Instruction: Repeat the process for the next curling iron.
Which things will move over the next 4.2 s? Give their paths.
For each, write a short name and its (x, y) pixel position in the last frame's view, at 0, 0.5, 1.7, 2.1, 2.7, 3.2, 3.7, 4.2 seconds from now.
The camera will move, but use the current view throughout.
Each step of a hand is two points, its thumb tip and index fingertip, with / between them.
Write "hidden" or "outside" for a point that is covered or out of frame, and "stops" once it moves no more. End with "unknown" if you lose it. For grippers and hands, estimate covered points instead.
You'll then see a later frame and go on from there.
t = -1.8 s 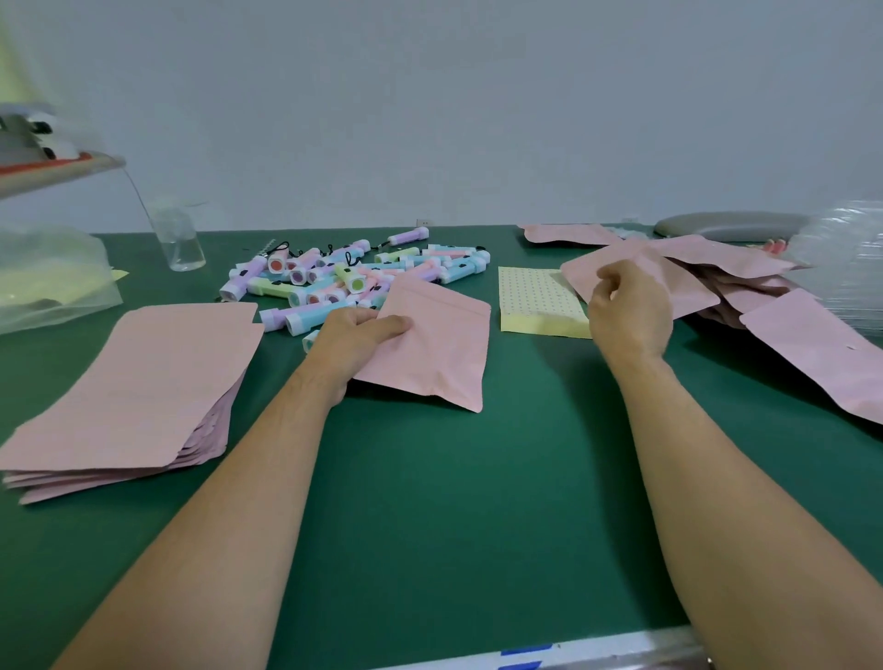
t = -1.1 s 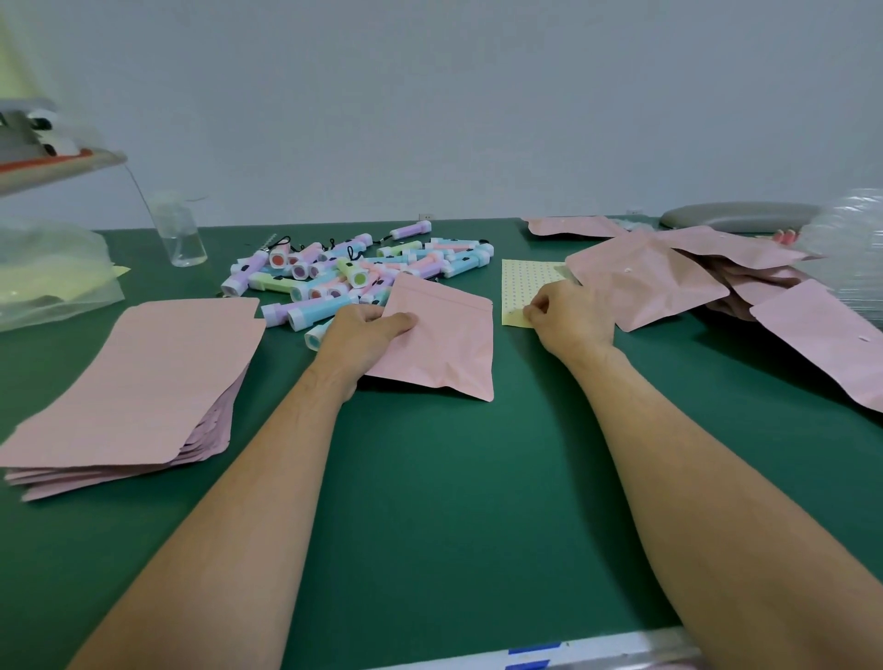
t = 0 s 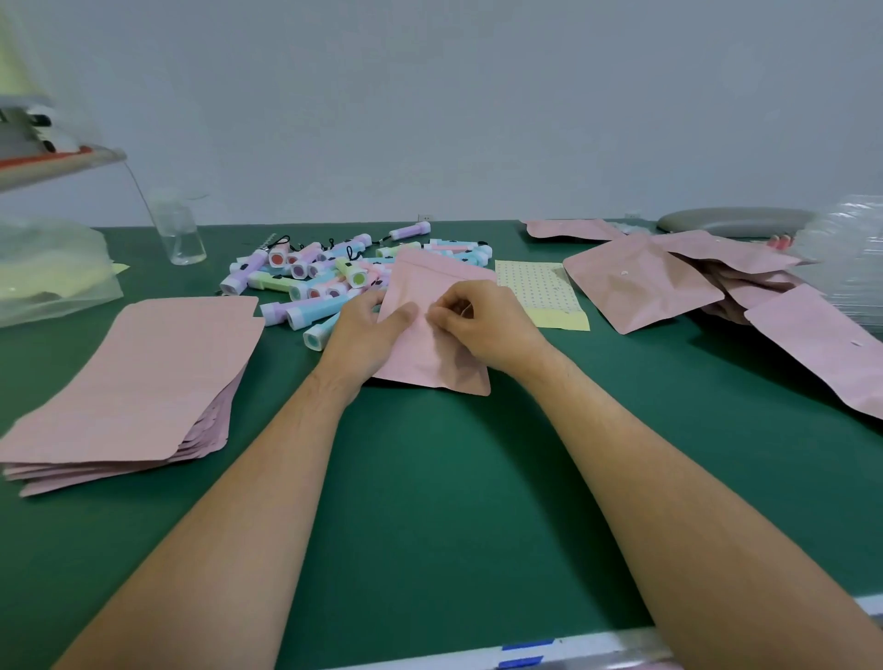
pink pouch: (435, 321) (436, 309) (512, 204) (691, 222) (739, 251) stops
light blue mini flashlight: (322, 332) (322, 332) (322, 332) (322, 332) (322, 332) (322, 332) (334, 313) (347, 294)
light blue mini flashlight: hidden hidden hidden hidden hidden hidden (380, 308) (399, 312)
left hand: (412, 299)/(409, 295) (411, 292)/(407, 288) (412, 282)/(392, 270) (409, 300)/(397, 282) (410, 316)/(418, 296) (399, 309)/(413, 285) (349, 338)/(337, 325) (337, 307)/(325, 300)
right hand: (432, 309)/(433, 317) (469, 277)/(468, 292) (533, 236)/(527, 255) (702, 248)/(677, 258) (692, 282)/(701, 268) (476, 310)/(471, 285) (439, 327)/(431, 295) (438, 323)/(440, 292)

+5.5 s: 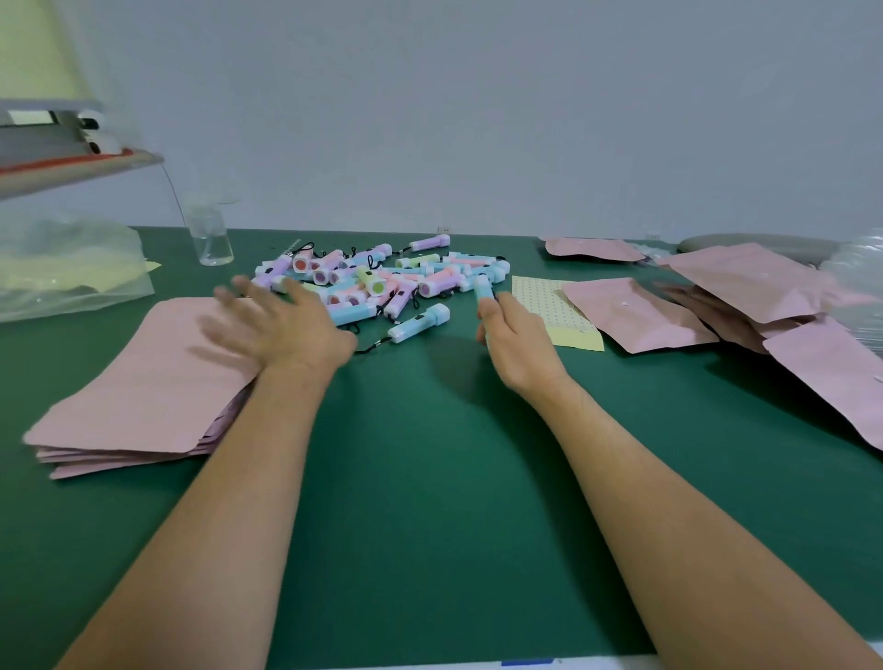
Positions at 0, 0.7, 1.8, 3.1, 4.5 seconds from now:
pink pouch: (166, 373) (201, 345) (441, 287) (397, 295) (398, 278)
light blue mini flashlight: (484, 293) (472, 289) (544, 274) (543, 315) (523, 300)
yellow sticker sheet: (555, 312) (555, 312) (555, 312) (524, 308) (504, 325)
left hand: (336, 346)/(278, 285) (289, 272)/(304, 243) (477, 307)/(472, 297) (362, 295)/(339, 286) (388, 277)/(399, 275)
right hand: (489, 298)/(485, 327) (474, 297)/(455, 323) (486, 288)/(527, 297) (547, 332)/(556, 343) (519, 310)/(537, 326)

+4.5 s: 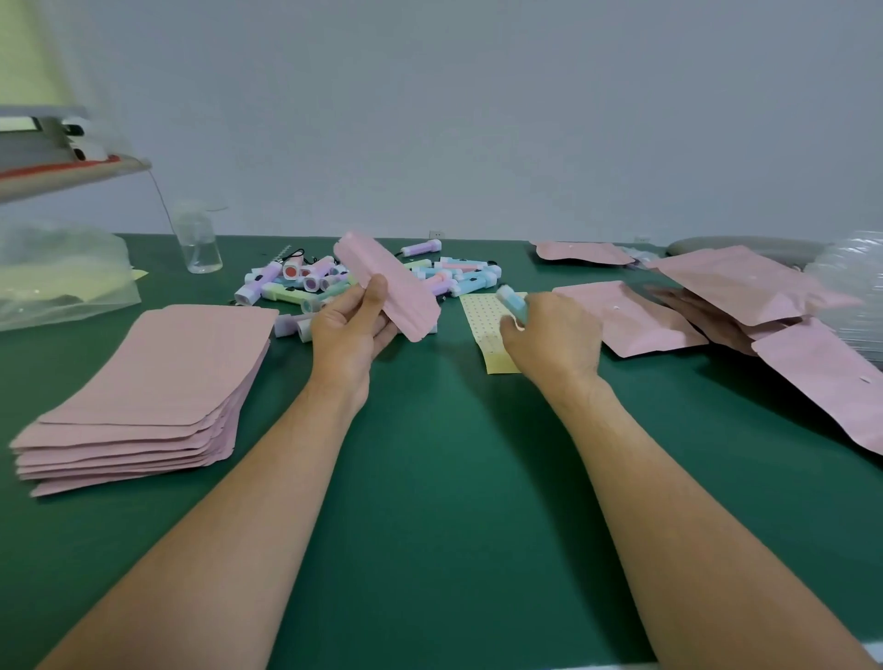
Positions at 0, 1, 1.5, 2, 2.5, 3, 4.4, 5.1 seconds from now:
pink pouch: (389, 285) (409, 288) (411, 290) (402, 276) (398, 272) (415, 279) (453, 301) (473, 347)
light blue mini flashlight: (515, 305) (467, 313) (466, 316) (462, 296) (482, 293) (485, 294) (512, 280) (544, 291)
yellow sticker sheet: (497, 332) (543, 340) stops
left hand: (380, 284)/(391, 281) (441, 319)/(435, 330) (447, 327)/(441, 336) (426, 297)/(418, 313) (427, 318)/(420, 320) (439, 311)/(443, 283) (479, 339)/(444, 246) (516, 426)/(483, 254)
right hand: (511, 315)/(529, 331) (437, 338)/(468, 346) (447, 343)/(468, 347) (451, 309)/(456, 323) (449, 308)/(463, 314) (451, 298)/(469, 313) (493, 318)/(498, 320) (526, 338)/(540, 333)

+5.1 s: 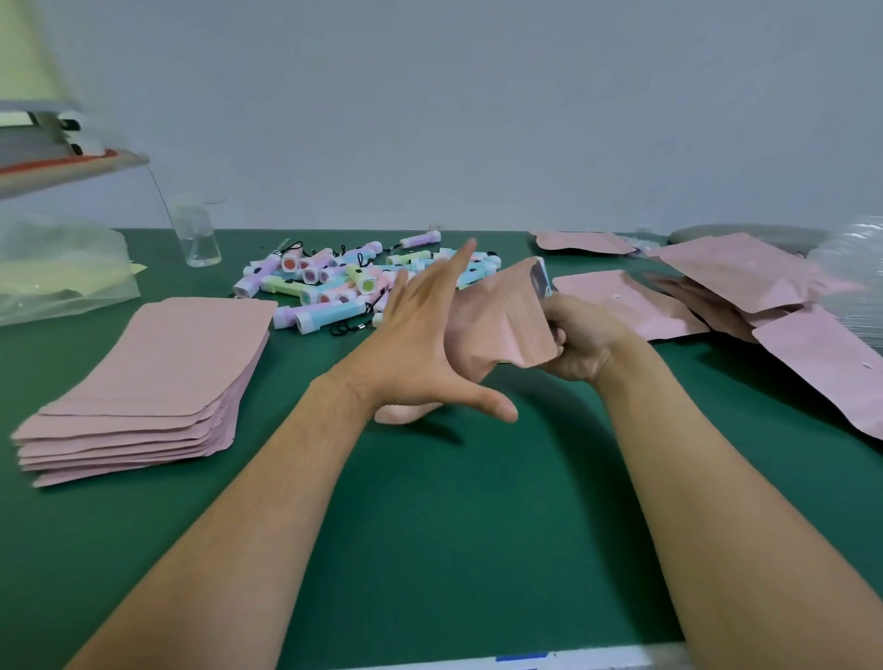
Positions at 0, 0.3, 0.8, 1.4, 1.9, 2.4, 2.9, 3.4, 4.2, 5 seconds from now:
pink pouch: (472, 336) (467, 358) (468, 371) (429, 356) (419, 353) (417, 353) (417, 353) (401, 350) (397, 340) (381, 329)
light blue mini flashlight: (542, 279) (524, 288) (524, 295) (524, 304) (533, 260) (501, 271) (484, 268) hidden hidden hidden
left hand: (515, 414)/(481, 242) (522, 404)/(481, 282) (536, 419)/(505, 267) (509, 335)/(449, 287) (496, 343)/(441, 294) (492, 342)/(440, 298) (497, 342)/(439, 296) (476, 317)/(410, 276) (460, 312)/(413, 278) (474, 322)/(426, 261)
right hand: (525, 327)/(539, 322) (504, 335)/(523, 331) (503, 353)/(505, 348) (521, 254)/(492, 306) (544, 228)/(509, 255) (510, 238)/(478, 271) (504, 252)/(475, 274) (454, 279)/(422, 286) (451, 285)/(431, 259) (454, 275)/(474, 311)

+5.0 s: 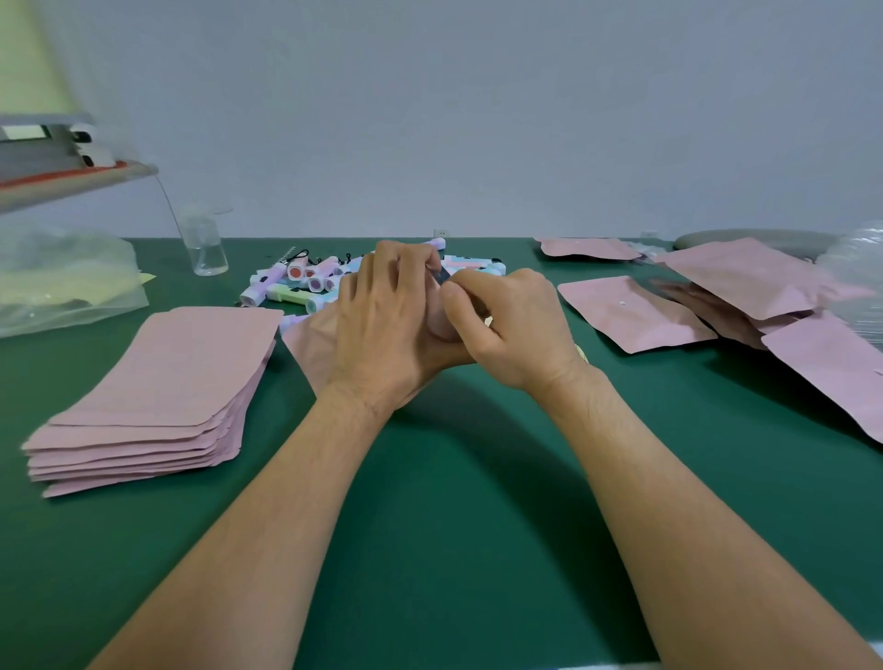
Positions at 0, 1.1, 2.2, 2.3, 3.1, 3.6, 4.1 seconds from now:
pink pouch: (386, 338) (398, 329) (464, 397) (464, 401) (463, 416) (441, 425) (444, 423)
left hand: (479, 331)/(431, 270) (498, 302)/(391, 205) (428, 305)/(428, 308) (432, 312)/(429, 309) (451, 333)/(439, 298) (439, 362)/(430, 333) (443, 360)/(434, 337)
right hand: (459, 284)/(479, 320) (468, 270)/(479, 299) (474, 316)/(484, 332) (470, 320)/(478, 331) (453, 330)/(464, 302) (567, 326)/(549, 300) (494, 341)/(498, 350)

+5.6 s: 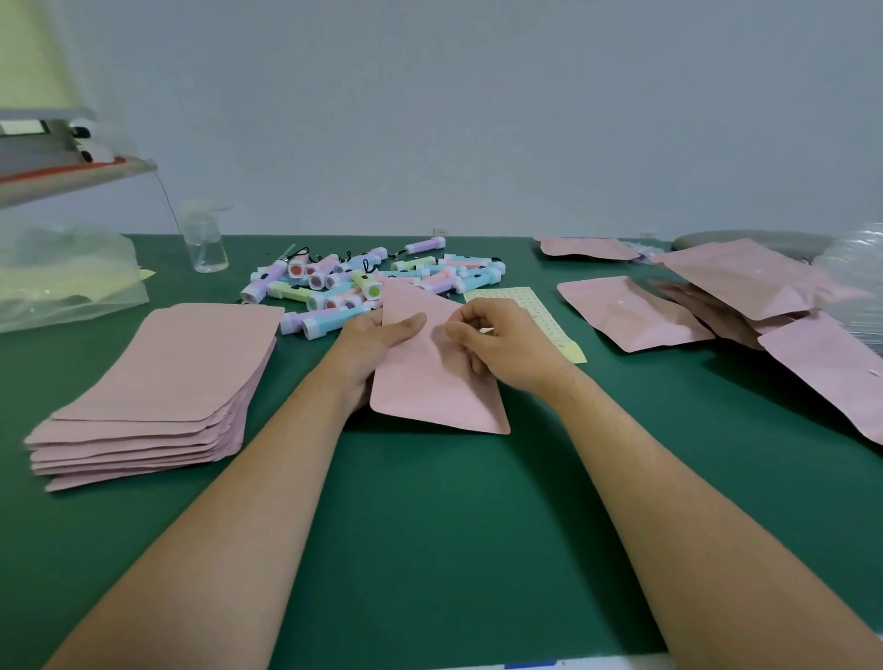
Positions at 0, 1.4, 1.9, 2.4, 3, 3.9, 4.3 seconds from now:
pink pouch: (432, 363) (455, 337) (406, 284) (408, 278) (427, 277) (627, 284) (664, 303)
left hand: (428, 323)/(426, 322) (449, 317)/(449, 324) (394, 279)/(408, 285) (392, 274)/(401, 277) (410, 277)/(419, 284) (408, 300)/(426, 303) (418, 303)/(431, 307)
right hand: (452, 321)/(451, 337) (440, 314)/(470, 289) (503, 268)/(486, 296) (452, 296)/(448, 308) (465, 301)/(463, 289) (647, 302)/(641, 302) (633, 289)/(660, 306)

